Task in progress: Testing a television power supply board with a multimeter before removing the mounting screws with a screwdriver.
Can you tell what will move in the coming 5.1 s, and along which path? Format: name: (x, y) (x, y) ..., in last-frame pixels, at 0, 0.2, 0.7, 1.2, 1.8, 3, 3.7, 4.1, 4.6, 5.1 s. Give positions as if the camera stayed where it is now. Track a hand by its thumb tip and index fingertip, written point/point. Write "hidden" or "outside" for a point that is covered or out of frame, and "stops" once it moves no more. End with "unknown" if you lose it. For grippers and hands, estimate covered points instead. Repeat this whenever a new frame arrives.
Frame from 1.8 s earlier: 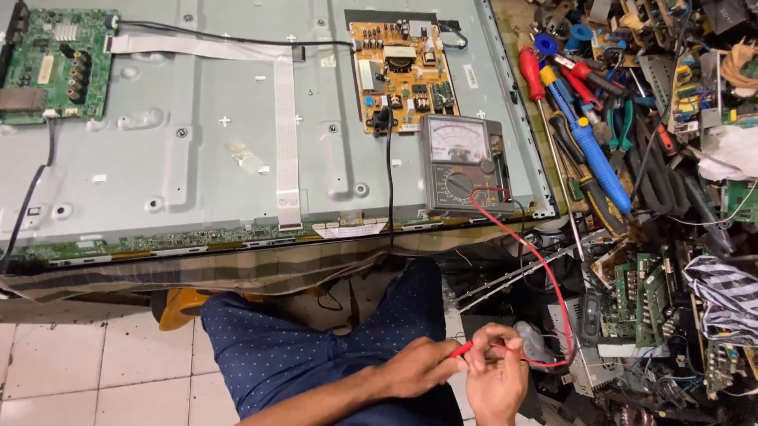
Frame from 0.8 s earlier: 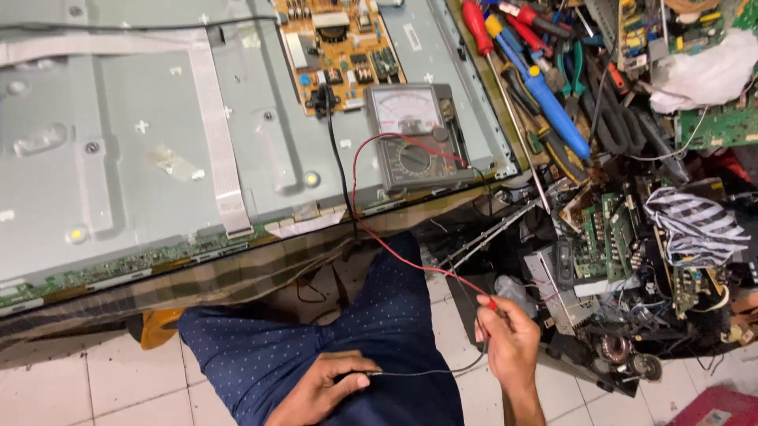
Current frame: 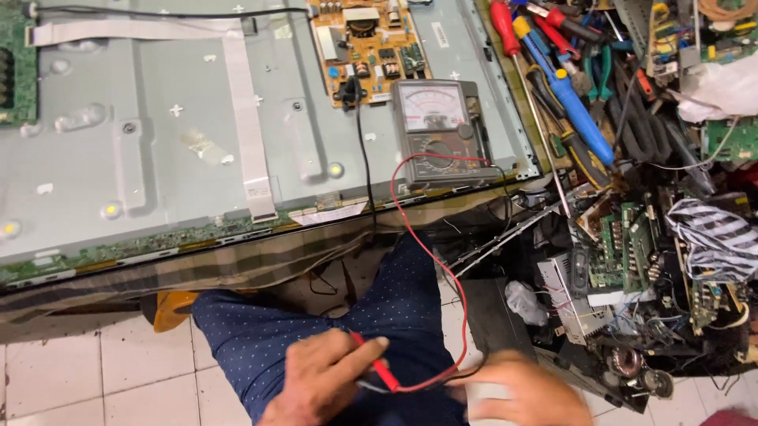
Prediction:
grey analog multimeter: (445, 134) (445, 134) (445, 134) (445, 134) (446, 123) (483, 91) (485, 52) stops
red test probe with lead: (375, 362) (382, 338) (499, 145) (494, 66) (500, 97) (545, 86) outside (543, 50) (513, 19) outside
black test probe with lead: (355, 382) (367, 364) (290, 201) (273, 60) (270, 73) (277, 79) (274, 75) (277, 77) (278, 76) (272, 81)
left hand: (372, 355)/(380, 342) (382, 331)/(396, 318) (338, 215)/(334, 139) (278, 53)/(279, 46) (282, 68)/(282, 61) (287, 75)/(287, 73) (281, 66)/(286, 68) (285, 70)/(288, 70) (289, 72)/(289, 67) (282, 70)/(285, 72)
right hand: (467, 412)/(451, 391) (570, 319)/(559, 320) (521, 167)/(497, 182) (469, 100)/(476, 84) (485, 110)/(488, 94) (526, 91)/(534, 75) outside (543, 45)/(541, 50) (501, 25)/(498, 14) outside

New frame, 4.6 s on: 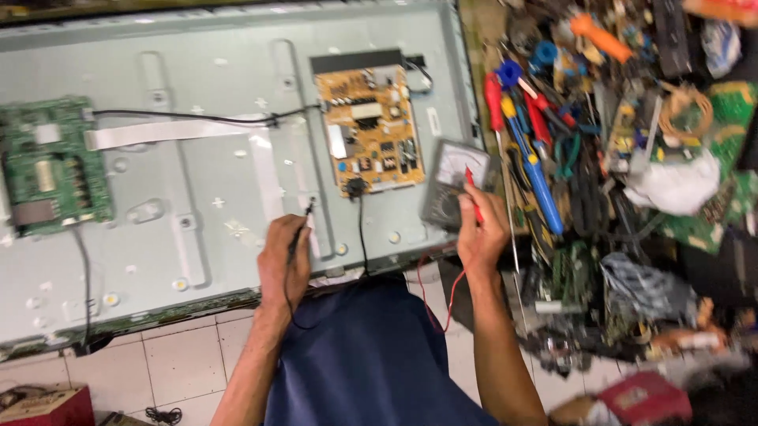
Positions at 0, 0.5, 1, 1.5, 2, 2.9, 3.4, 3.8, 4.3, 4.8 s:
red test probe with lead: (474, 194) (378, 107) (364, 103) (361, 118) (363, 119) (357, 118) stops
right hand: (465, 196)/(464, 187) (376, 103)/(375, 107) (360, 98)/(358, 101) (361, 118)/(358, 114) (361, 121)/(358, 116) (357, 120)/(352, 114) (354, 119)/(352, 114) (352, 124)/(349, 117) stops

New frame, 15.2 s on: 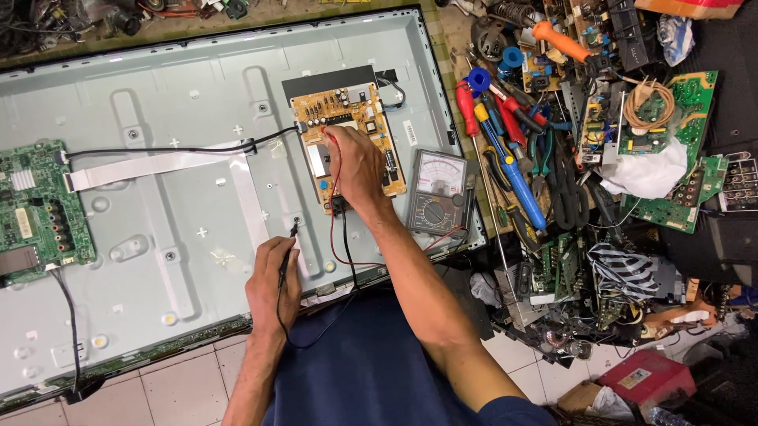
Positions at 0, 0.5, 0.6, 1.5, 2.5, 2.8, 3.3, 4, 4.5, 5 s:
red test probe with lead: (330, 136) (335, 134) (342, 130) (425, 117) (388, 109) (378, 108) (380, 98) (381, 106) (382, 111) (381, 105)
right hand: (327, 136)/(323, 134) (335, 132)/(327, 132) (345, 129)/(337, 128) (429, 112)/(423, 114) (388, 106)/(381, 108) (376, 106)/(371, 105) (380, 96)/(375, 95) (379, 105)/(373, 106) (380, 108)/(376, 113) (378, 102)/(376, 107)

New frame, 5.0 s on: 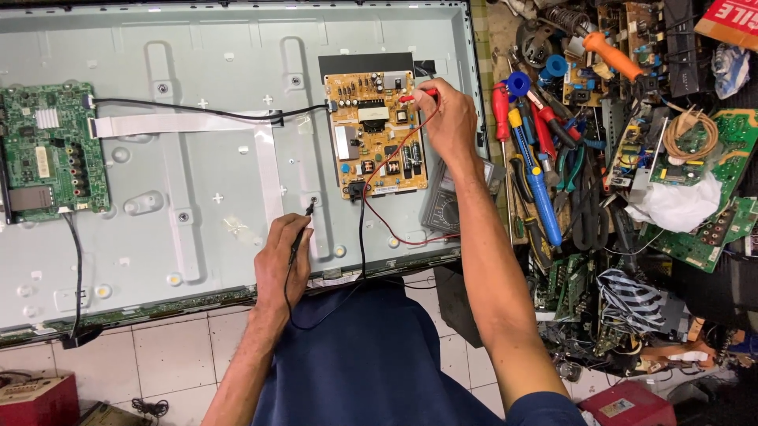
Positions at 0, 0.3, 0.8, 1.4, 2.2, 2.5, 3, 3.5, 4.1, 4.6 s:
red test probe with lead: (418, 95) (416, 90) (415, 80) (412, 77) (411, 75) (418, 68) (411, 76) (412, 75) (489, 198) (464, 214)
right hand: (416, 91)/(413, 97) (413, 86)/(415, 86) (411, 76)/(413, 81) (401, 76)/(408, 75) (401, 71)/(412, 75) (407, 62)/(419, 69) (401, 75)/(411, 78) (402, 71)/(412, 73) (474, 197)/(479, 197) (453, 207)/(464, 218)

